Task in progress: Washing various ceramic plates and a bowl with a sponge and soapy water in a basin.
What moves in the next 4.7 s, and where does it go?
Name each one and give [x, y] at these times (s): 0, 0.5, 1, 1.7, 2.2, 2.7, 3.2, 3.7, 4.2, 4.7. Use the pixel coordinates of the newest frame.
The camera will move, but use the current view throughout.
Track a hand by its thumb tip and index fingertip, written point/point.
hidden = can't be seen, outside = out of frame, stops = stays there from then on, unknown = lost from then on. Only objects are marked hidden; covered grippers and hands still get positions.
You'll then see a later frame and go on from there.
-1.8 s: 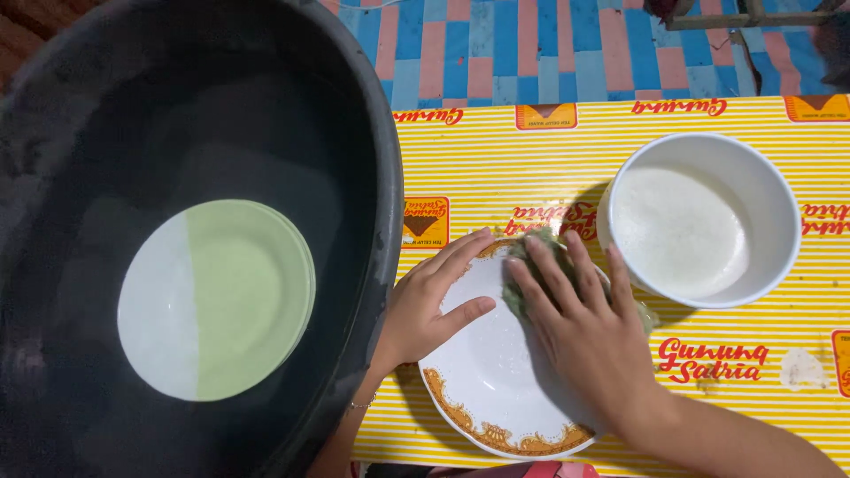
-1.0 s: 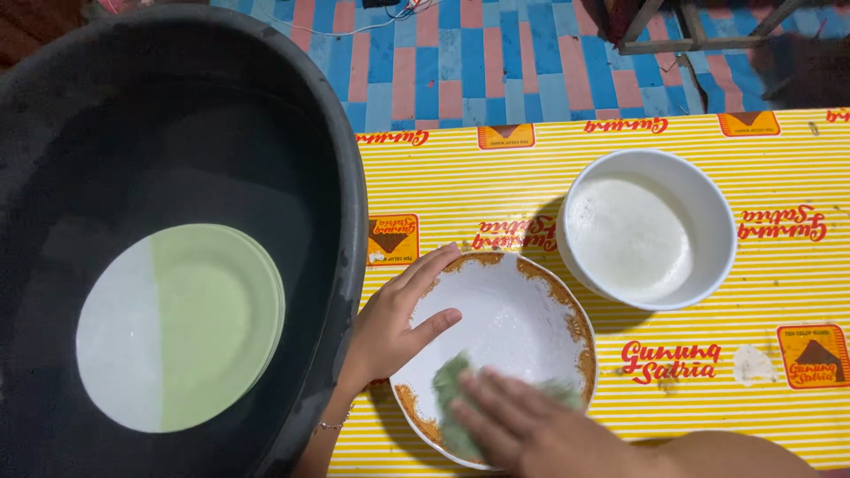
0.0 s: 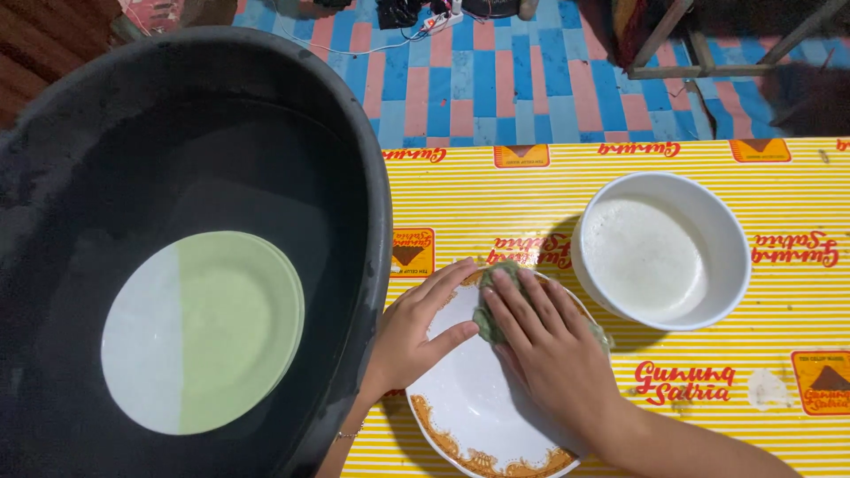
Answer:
green scouring sponge: [529, 311] [504, 347] [493, 387] [515, 317] [491, 371] [485, 399] [487, 399] [488, 397] [513, 345] [525, 315]
right hand: [497, 345]/[487, 288] [473, 392]/[456, 340] [474, 425]/[444, 369] [483, 375]/[465, 326] [479, 418]/[436, 369] [472, 443]/[431, 387] [477, 440]/[439, 378] [482, 431]/[448, 370] [493, 373]/[482, 310] [501, 346]/[485, 291]

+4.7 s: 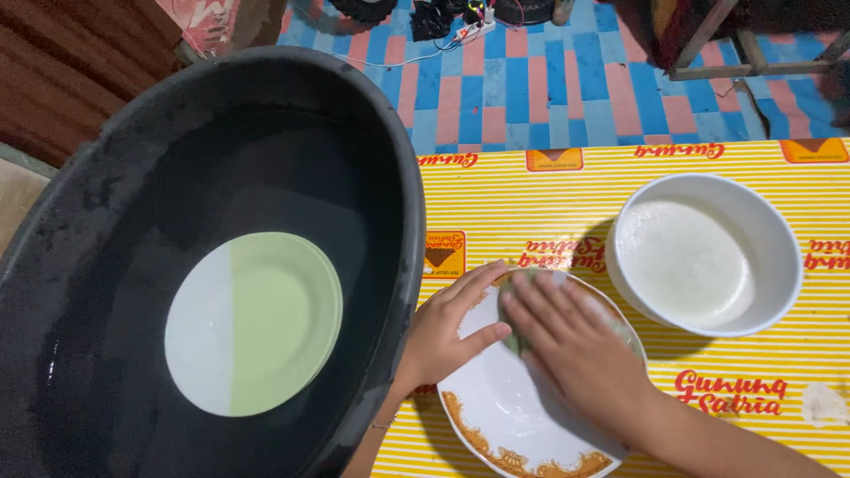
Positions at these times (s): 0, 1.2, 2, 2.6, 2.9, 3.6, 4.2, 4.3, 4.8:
green scouring sponge: [555, 319] [544, 384] [547, 324] [563, 308] [516, 393] [540, 325] [547, 319] [569, 320] [555, 317]
right hand: [530, 349]/[516, 293] [531, 416]/[499, 347] [510, 374]/[496, 315] [527, 338]/[514, 282] [503, 432]/[472, 374] [510, 382]/[491, 327] [514, 367]/[497, 315] [533, 353]/[521, 297] [522, 370]/[502, 319]

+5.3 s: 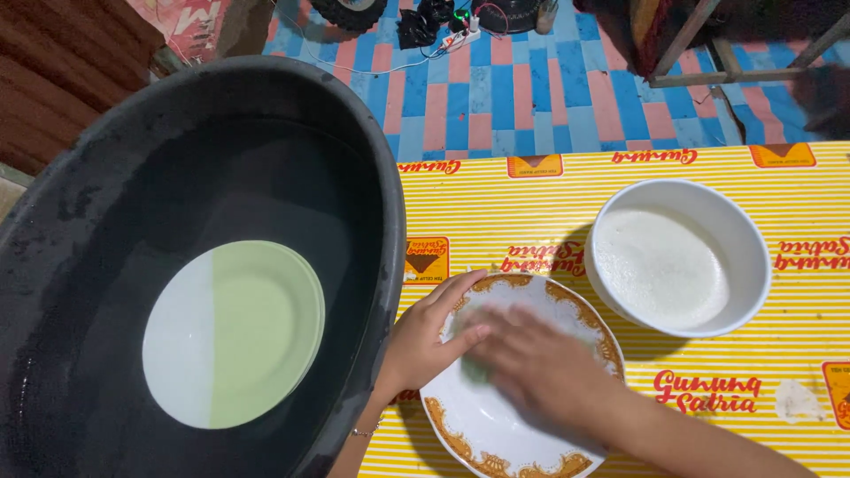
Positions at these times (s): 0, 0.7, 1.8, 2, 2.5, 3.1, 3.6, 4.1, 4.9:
green scouring sponge: [511, 349] [543, 323] [540, 317] [534, 398] [548, 389] [525, 389] [544, 348] [544, 322] [503, 401]
right hand: [492, 393]/[462, 352] [512, 357]/[494, 306] [511, 352]/[484, 301] [534, 420]/[500, 355] [544, 424]/[509, 351] [513, 417]/[484, 357] [515, 377]/[503, 320] [511, 353]/[495, 299] [496, 445]/[459, 392]

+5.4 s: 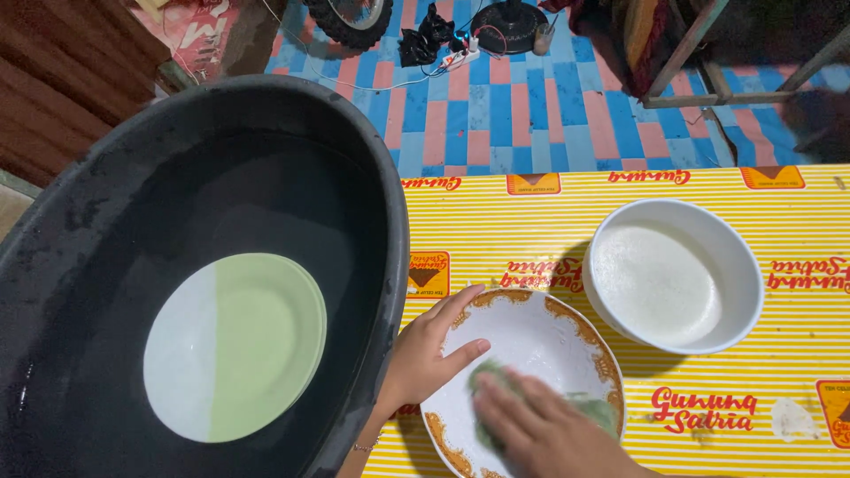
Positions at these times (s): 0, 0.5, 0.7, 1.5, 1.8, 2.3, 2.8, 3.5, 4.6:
green scouring sponge: [531, 412] [537, 390] [500, 398] [547, 359] [497, 402] [505, 417] [553, 392] [557, 371] [532, 412]
right hand: [523, 434]/[498, 376] [528, 417]/[497, 352] [494, 446]/[451, 401] [518, 389]/[512, 329] [485, 445]/[456, 390] [491, 465]/[461, 408] [531, 424]/[513, 359] [527, 403]/[508, 346] [513, 446]/[491, 383]

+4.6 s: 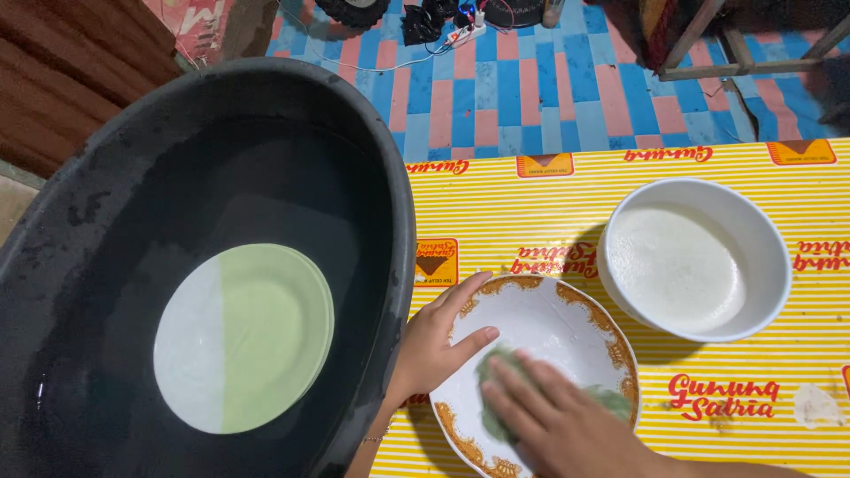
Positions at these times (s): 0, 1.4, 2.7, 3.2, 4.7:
white ceramic bowl with gold patterned rim: [534, 380] [532, 380] [562, 406] [558, 363] [536, 287]
green scouring sponge: [542, 398] [557, 427] outside [574, 384] [562, 407]
left hand: [496, 330]/[486, 272] [497, 337]/[490, 276] outside/[509, 466] [533, 388]/[495, 407] [388, 351]/[437, 338]
right hand: [523, 431]/[501, 369] [532, 455]/[509, 411] outside [558, 413]/[555, 396] [537, 418]/[533, 449]

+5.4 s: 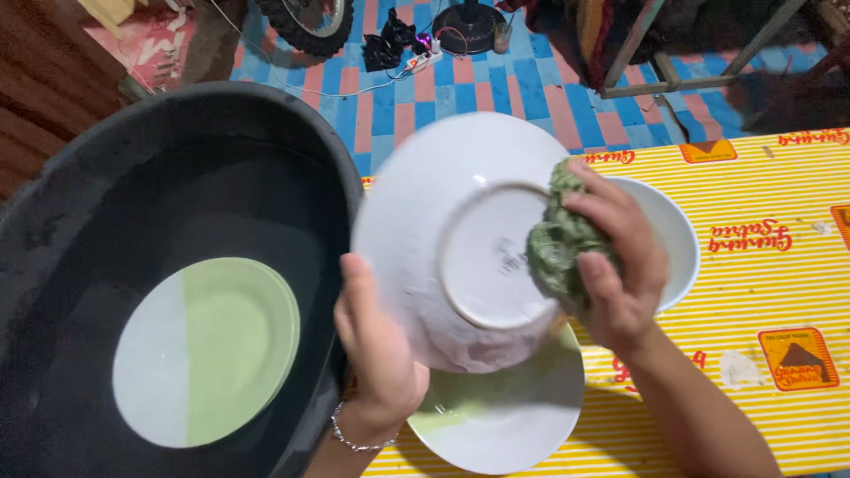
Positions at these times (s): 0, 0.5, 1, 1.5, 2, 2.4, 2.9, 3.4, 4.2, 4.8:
white ceramic bowl with gold patterned rim: [467, 243] [513, 275] [462, 261] [542, 290] [456, 269] [551, 319] [469, 281] [513, 291] [520, 291] [482, 281]
green scouring sponge: [568, 242] [491, 358] [596, 241] [525, 354] [577, 289] [524, 429] [613, 242] [506, 392] [499, 386] [635, 248]
left hand: [352, 262]/[403, 247] [417, 301]/[461, 310] [327, 308]/[400, 272] [457, 336]/[481, 342] [319, 352]/[378, 302] [459, 396]/[465, 388] [340, 340]/[355, 325] [415, 366]/[443, 327] [427, 347]/[453, 336] [338, 296]/[391, 274]
right hand: [586, 255]/[573, 200] [476, 388]/[462, 389] [608, 268]/[596, 207] [498, 401]/[492, 403] [579, 348]/[579, 267] [511, 399]/[488, 439] [618, 284]/[603, 219] [502, 415]/[485, 431] [494, 415]/[474, 420] [621, 246]/[579, 188]

